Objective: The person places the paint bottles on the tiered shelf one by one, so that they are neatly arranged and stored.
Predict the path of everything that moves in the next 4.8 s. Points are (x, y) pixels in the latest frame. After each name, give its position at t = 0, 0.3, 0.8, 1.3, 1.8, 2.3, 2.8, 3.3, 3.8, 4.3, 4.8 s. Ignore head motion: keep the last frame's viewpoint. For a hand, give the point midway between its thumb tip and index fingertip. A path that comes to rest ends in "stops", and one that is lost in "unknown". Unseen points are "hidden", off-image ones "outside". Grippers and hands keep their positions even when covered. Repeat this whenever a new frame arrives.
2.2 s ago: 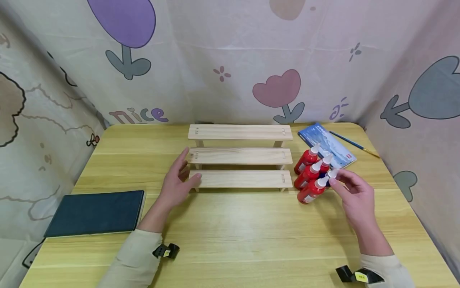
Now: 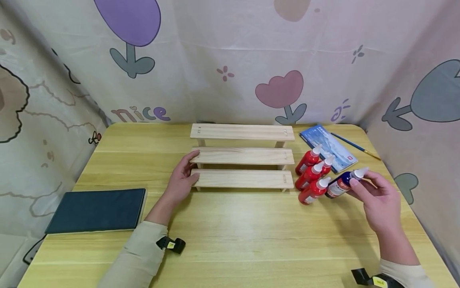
blue paint bottle: (343, 183) (349, 177) (361, 161) (361, 144) (339, 128) (303, 114) (267, 108) (241, 105) (223, 106) (212, 110) (208, 114)
right hand: (351, 178) (360, 171) (376, 152) (377, 133) (354, 111) (311, 97) (269, 90) (239, 87) (219, 90) (204, 95) (199, 100)

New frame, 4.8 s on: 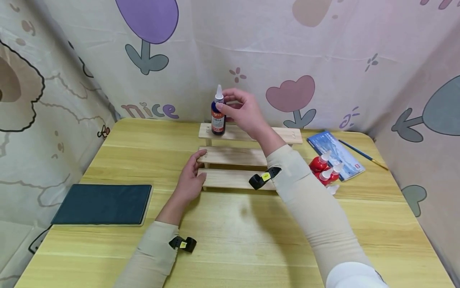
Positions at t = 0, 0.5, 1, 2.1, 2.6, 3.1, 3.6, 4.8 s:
red paint bottle: (331, 190) (331, 190) (331, 190) (331, 190) (331, 190) (331, 190) (331, 190) (322, 197)
right hand: (213, 100) (211, 102) (214, 94) (269, 96) (327, 117) (356, 143) (352, 169) (331, 191)

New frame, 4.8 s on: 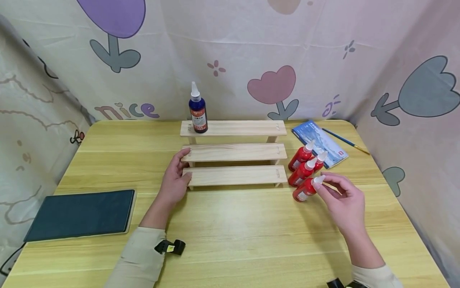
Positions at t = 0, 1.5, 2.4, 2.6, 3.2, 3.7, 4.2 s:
red paint bottle: (307, 189) (308, 192) (309, 171) (309, 162) (299, 131) (286, 116) (276, 110)
right hand: (316, 181) (315, 187) (320, 164) (320, 153) (308, 116) (290, 99) (277, 93)

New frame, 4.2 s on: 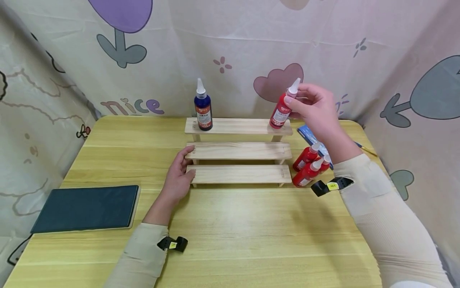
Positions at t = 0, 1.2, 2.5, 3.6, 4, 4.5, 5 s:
red paint bottle: (324, 165) (324, 165) (324, 165) (324, 166) (325, 170) (325, 171) (341, 167)
right hand: (284, 92) (282, 93) (335, 139) (326, 163) (329, 164) (328, 164) (349, 159)

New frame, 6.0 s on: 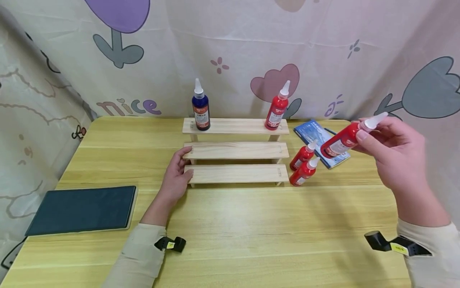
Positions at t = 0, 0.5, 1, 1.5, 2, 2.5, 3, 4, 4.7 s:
red paint bottle: (346, 139) (312, 135) (270, 129) (236, 124) (214, 129) (205, 136) stops
right hand: (360, 127) (322, 121) (275, 116) (234, 109) (206, 117) (196, 124) (194, 126) (234, 166) (285, 190)

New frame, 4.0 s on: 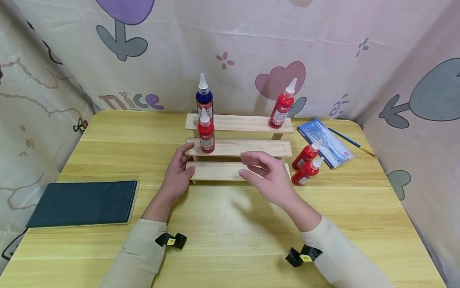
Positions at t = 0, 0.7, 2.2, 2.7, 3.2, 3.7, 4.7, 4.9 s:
red paint bottle: (306, 172) (306, 172) (305, 173) (305, 174) (306, 175) (314, 170) (305, 143) (299, 138)
right hand: (238, 164) (288, 190) (313, 168) (310, 169) (313, 170) (324, 163) (315, 132) (307, 126)

